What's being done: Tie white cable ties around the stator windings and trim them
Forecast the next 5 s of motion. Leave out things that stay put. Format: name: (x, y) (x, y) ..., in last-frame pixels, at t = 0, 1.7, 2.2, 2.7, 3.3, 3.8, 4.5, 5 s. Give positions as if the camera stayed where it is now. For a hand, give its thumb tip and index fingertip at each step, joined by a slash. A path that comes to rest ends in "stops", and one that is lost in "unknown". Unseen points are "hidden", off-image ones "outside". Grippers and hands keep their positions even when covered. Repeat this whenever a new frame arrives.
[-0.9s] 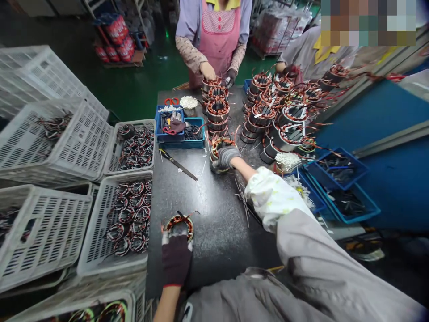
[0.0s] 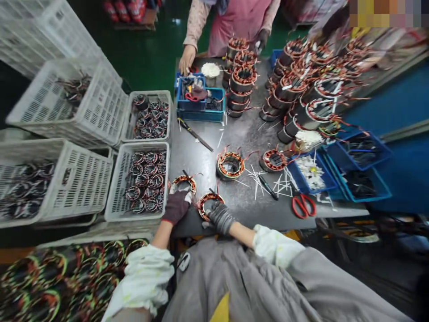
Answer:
pair of small wound stators: (183, 188) hidden hidden outside outside hidden hidden hidden
wound stator with coloured leads: (210, 206) (192, 218) (138, 273) outside (76, 294) hidden hidden hidden
wound stator with coloured leads: (231, 165) (231, 165) (231, 165) (231, 165) (231, 165) (231, 165) (228, 166) (178, 227)
right hand: (204, 226)/(204, 209) (174, 238)/(177, 217) unknown

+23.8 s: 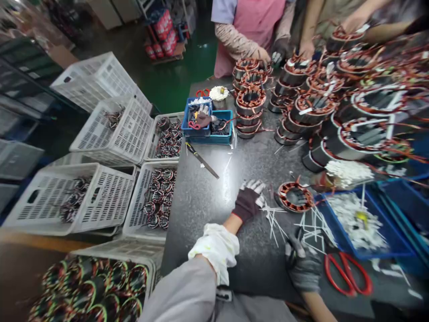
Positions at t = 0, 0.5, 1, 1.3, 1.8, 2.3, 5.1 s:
small copper-wound stator: (294, 197) (294, 197) (294, 197) (293, 192) (270, 181) (241, 163) (243, 162)
dark green-handled cutters: (295, 246) (294, 240) (291, 237) (292, 236) (290, 232) (346, 229) hidden
flat metal file: (202, 160) (205, 144) (209, 141) (209, 141) (209, 141) (209, 141) hidden
left hand: (250, 191)/(248, 182) (224, 152)/(215, 148) (272, 183)/(276, 173) (293, 214)/(302, 198) (270, 198)/(267, 190) (238, 177)/(240, 172) unknown
right hand: (288, 247)/(287, 238) (287, 245)/(287, 240) (288, 244)/(282, 236) (286, 240)/(282, 233) (289, 242)/(281, 229) (337, 238)/(331, 228) (295, 248)/(287, 233)

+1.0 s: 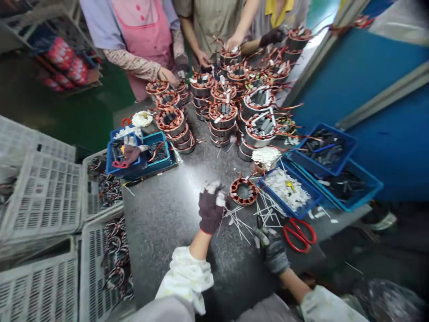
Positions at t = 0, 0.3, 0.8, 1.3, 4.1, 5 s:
small copper-wound stator: (244, 191) (243, 189) (223, 187) (192, 183) stops
large stator with white strips: (261, 130) (261, 130) (261, 130) (261, 130) (261, 130) (225, 202)
dark green-handled cutters: (259, 228) (260, 227) (257, 224) (285, 205) hidden hidden
left hand: (221, 194)/(221, 182) (250, 210)/(251, 192) (229, 204)/(225, 197) (194, 199)/(195, 192) unknown
right hand: (260, 237)/(254, 231) (257, 235)/(252, 229) (259, 236)/(250, 226) (283, 218)/(277, 209) (263, 242)/(253, 230) unknown

